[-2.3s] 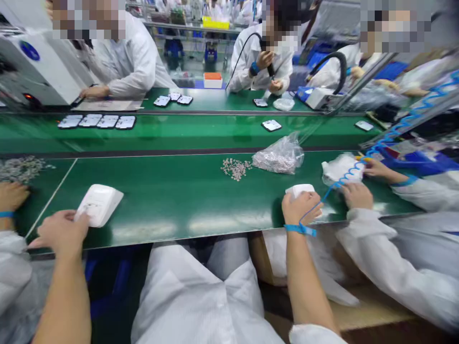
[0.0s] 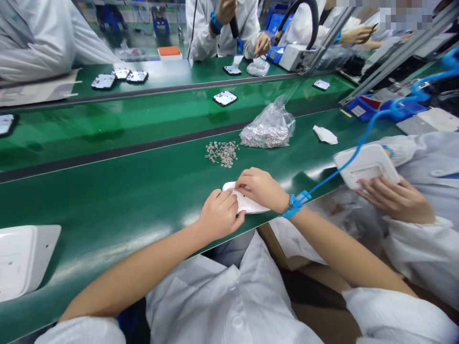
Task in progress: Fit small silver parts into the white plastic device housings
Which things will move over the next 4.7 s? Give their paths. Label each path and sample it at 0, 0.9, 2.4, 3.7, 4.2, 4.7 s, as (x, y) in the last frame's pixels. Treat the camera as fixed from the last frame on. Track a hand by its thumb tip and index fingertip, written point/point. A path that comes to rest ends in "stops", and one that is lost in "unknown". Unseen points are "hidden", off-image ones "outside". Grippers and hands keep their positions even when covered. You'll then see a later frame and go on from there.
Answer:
white plastic housing: (245, 198) (242, 196) (248, 196) hidden (45, 219) (45, 219)
white plastic housing: (367, 166) (367, 166) (367, 166) (367, 166) (367, 166) (327, 156)
right hand: (238, 186)/(238, 190) (243, 198)/(232, 197) (245, 187)/(241, 185) (257, 158)/(262, 152) (258, 168)/(257, 170) (290, 164)/(300, 162)

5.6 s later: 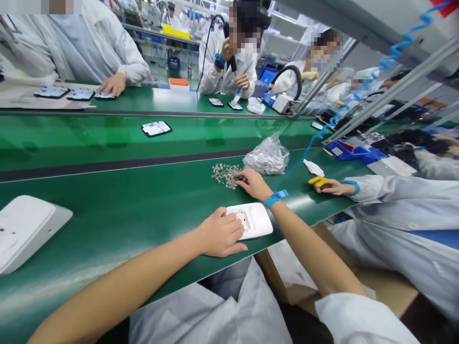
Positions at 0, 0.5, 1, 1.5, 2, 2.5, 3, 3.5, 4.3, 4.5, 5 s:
white plastic housing: (247, 221) (248, 220) (246, 221) (247, 222) (246, 221) (245, 222) (247, 221) (246, 222) (245, 223) (247, 228) (94, 290)
left hand: (246, 248)/(237, 233) (247, 247)/(238, 233) (253, 249)/(241, 231) (253, 248)/(242, 233) (253, 249)/(243, 232) (255, 256)/(244, 232) (254, 252)/(244, 233) (252, 250)/(243, 230) (254, 247)/(241, 235) (249, 251)/(237, 238) (102, 295)/(110, 274)
right hand: (237, 181)/(236, 177) (250, 181)/(244, 179) (239, 213)/(236, 215) (239, 211)/(240, 213) (245, 211)/(241, 214) (246, 214)/(240, 218) (243, 221)/(240, 224) (243, 211)/(240, 207) (238, 212)/(239, 206) (264, 199)/(262, 196) (258, 208)/(259, 209)

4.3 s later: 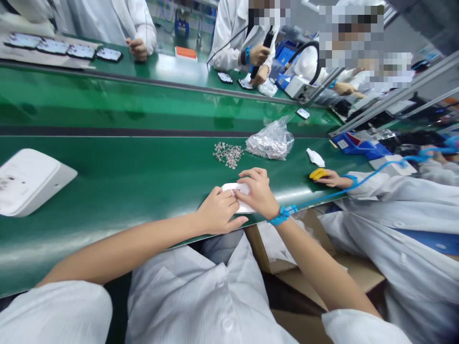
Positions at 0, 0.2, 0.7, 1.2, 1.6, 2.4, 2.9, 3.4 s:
white plastic housing: (240, 198) (242, 201) (101, 227) (47, 202) outside (71, 148) stops
left hand: (245, 219)/(235, 209) (240, 222)/(230, 211) (105, 242)/(112, 228) (67, 211)/(69, 205) (46, 184)/(31, 185) (225, 159)/(225, 151) (225, 153)/(221, 145) (221, 147)/(217, 145)
right hand: (234, 188)/(236, 183) (261, 177)/(259, 175) (254, 188)/(255, 190) (253, 189)/(253, 190) (251, 186)/(250, 188) (229, 157)/(228, 146) (240, 148)/(237, 140) (290, 133)/(289, 135)

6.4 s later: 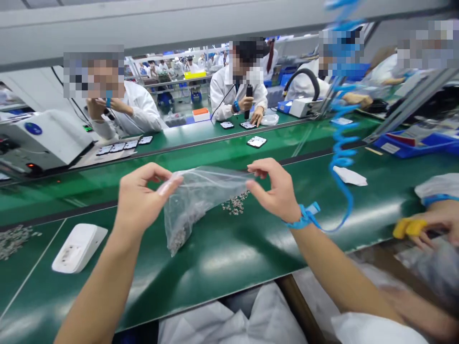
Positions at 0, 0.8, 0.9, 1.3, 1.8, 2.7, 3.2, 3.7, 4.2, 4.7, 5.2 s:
clear plastic bag of silver parts: (197, 199) (212, 230) (211, 231) (208, 229) (195, 210) (187, 202) (184, 201) (189, 202) (190, 209) (196, 209) (197, 202)
left hand: (182, 177)/(173, 180) (178, 217)/(173, 216) (185, 220)/(179, 219) (188, 213)/(182, 212) (182, 192)/(183, 185) (170, 179)/(169, 173) (171, 187)/(165, 180) (175, 190)/(170, 184) (169, 189)/(167, 185) (174, 194)/(172, 178) (173, 198)/(170, 190)

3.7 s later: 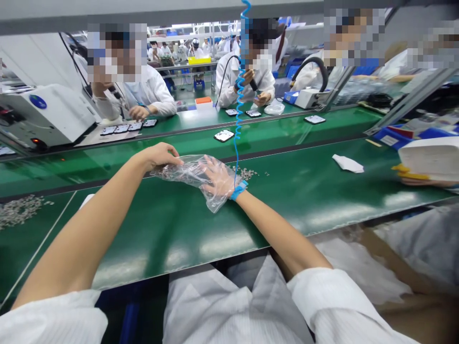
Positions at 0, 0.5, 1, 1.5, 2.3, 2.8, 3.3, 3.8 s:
clear plastic bag of silver parts: (196, 177) (199, 181) (203, 184) (205, 176) (200, 154) (196, 149) (199, 169) (192, 186)
left hand: (184, 165)/(179, 160) (179, 162)/(176, 159) (183, 169)/(180, 154) (182, 171)/(178, 165) (187, 147)/(174, 142) (184, 143)/(173, 141) (179, 163)/(169, 163) (169, 183)/(159, 185)
right hand: (203, 188)/(198, 166) (238, 182)/(229, 188) (195, 166)/(194, 166) (199, 150)/(197, 149) (199, 125)/(197, 126) (194, 118)/(193, 120) (196, 144)/(192, 138) (228, 204)/(225, 197)

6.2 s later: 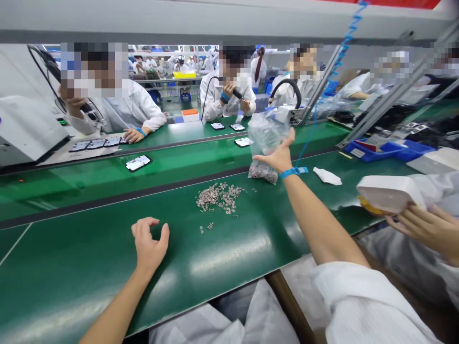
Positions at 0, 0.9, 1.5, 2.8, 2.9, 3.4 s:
left hand: (165, 225)/(159, 224) (264, 168)/(262, 163) (251, 173)/(250, 166) (220, 219)/(215, 221) (221, 222)/(212, 225) (223, 203)/(218, 206)

